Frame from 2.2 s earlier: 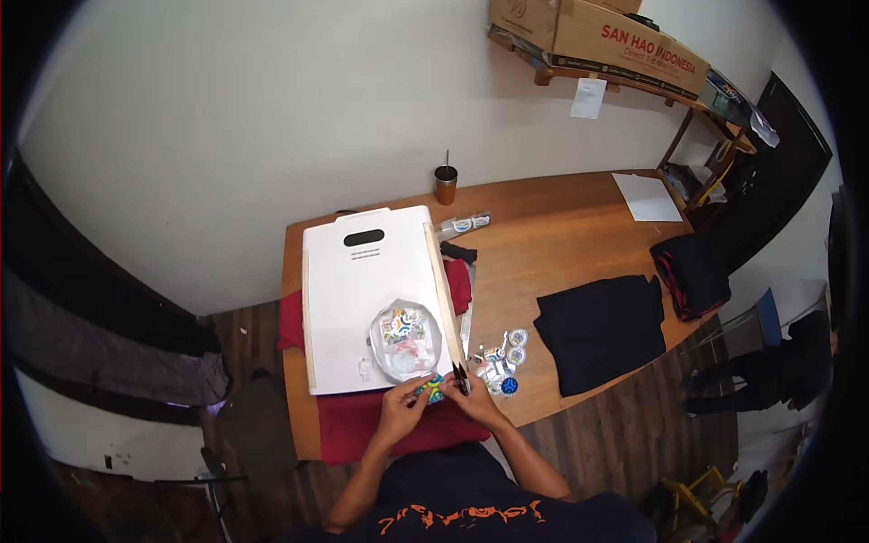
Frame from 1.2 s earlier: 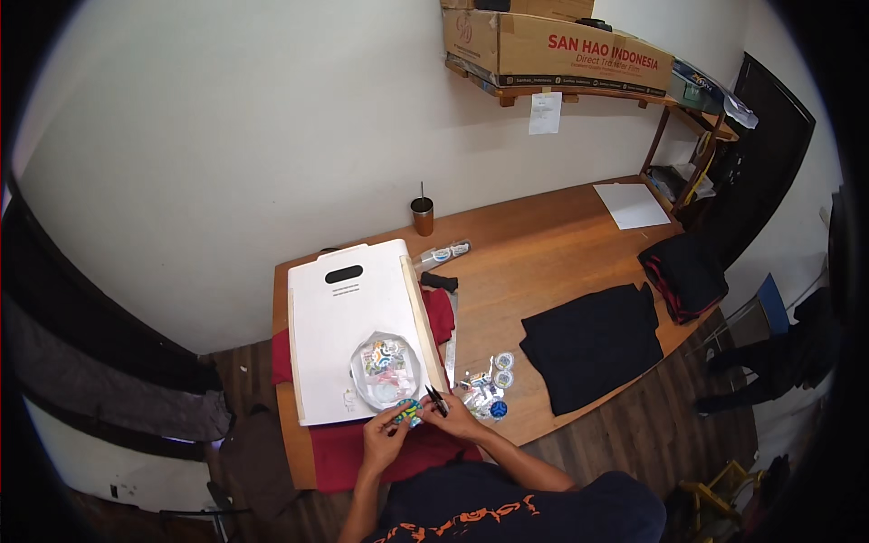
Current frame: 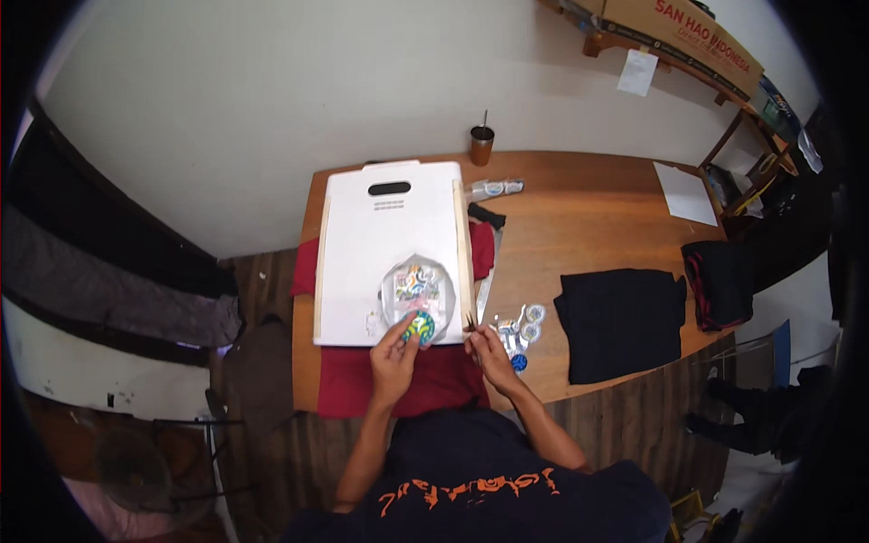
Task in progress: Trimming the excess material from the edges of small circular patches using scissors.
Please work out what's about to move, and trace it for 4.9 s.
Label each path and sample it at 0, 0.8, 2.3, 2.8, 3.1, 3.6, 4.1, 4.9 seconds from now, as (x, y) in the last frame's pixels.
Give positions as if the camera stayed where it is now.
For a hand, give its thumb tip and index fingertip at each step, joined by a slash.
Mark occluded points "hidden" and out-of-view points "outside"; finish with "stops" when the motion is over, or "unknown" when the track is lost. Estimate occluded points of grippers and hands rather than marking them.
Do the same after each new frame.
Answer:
small black scissors: (472, 327) (456, 337) hidden (445, 343) stops
right hand: (469, 333)/(459, 331) (457, 330)/(436, 337) unknown

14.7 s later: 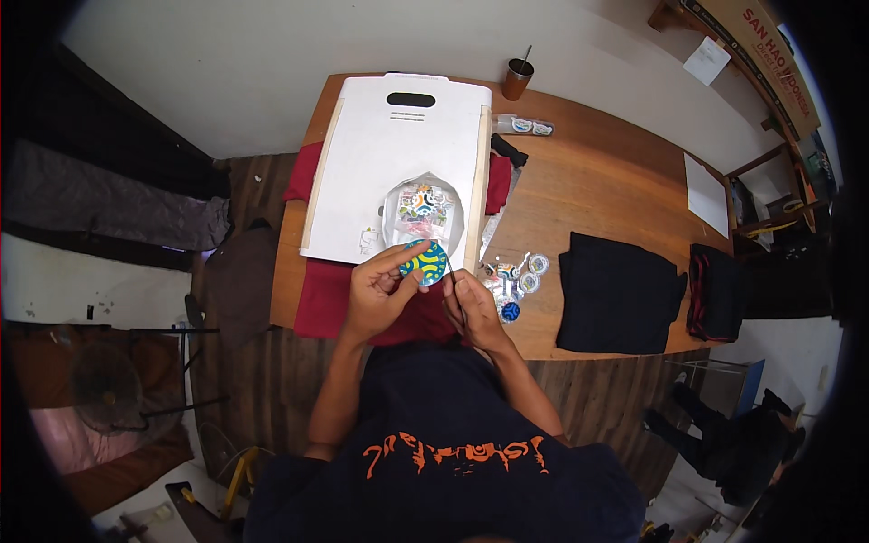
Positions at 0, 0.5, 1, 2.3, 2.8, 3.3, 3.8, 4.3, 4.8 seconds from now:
teal and yellow circular patch: (424, 262) (424, 263) (422, 265) (422, 266) (416, 266) (410, 254) (412, 258) (417, 249) (403, 246)
small black scissors: (454, 282) (452, 282) hidden (452, 282) (444, 277) (445, 268) (452, 252) (458, 256) (435, 272)
left hand: (414, 269)/(421, 239) (415, 270)/(421, 240) (414, 271)/(422, 241) (414, 272)/(423, 243) (408, 271)/(417, 242) (403, 263)/(410, 237) (403, 261)/(412, 237) (410, 267)/(411, 239) (398, 253)/(396, 224)

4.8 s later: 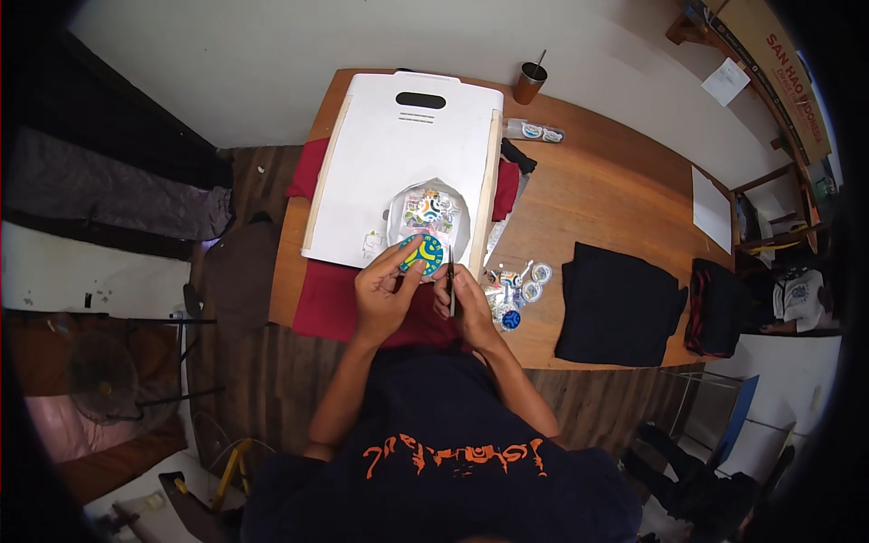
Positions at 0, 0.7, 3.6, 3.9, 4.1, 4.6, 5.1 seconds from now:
teal and yellow circular patch: (421, 254) hidden hidden (419, 259) (419, 258) (433, 271) (434, 269)
small black scissors: (451, 281) (449, 278) hidden hidden (450, 271) (463, 265) (466, 265)

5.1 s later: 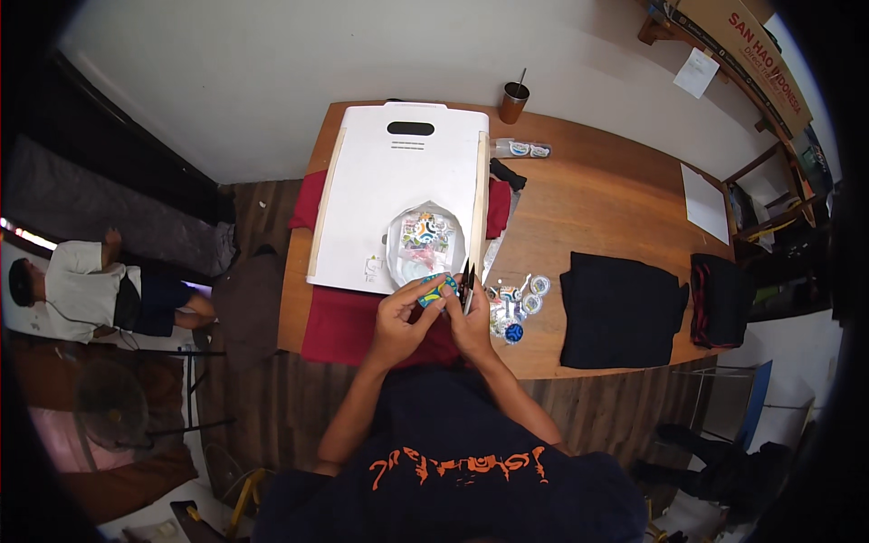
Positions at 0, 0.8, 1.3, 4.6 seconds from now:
teal and yellow circular patch: (436, 291) (419, 279) (419, 279) hidden
small black scissors: (467, 285) (454, 292) stops
left hand: (432, 302)/(438, 278) (413, 284)/(408, 250) (413, 286)/(405, 253) unknown
right hand: (440, 285)/(443, 284) (457, 295)/(432, 300) (455, 297)/(430, 309) (453, 297)/(434, 309)

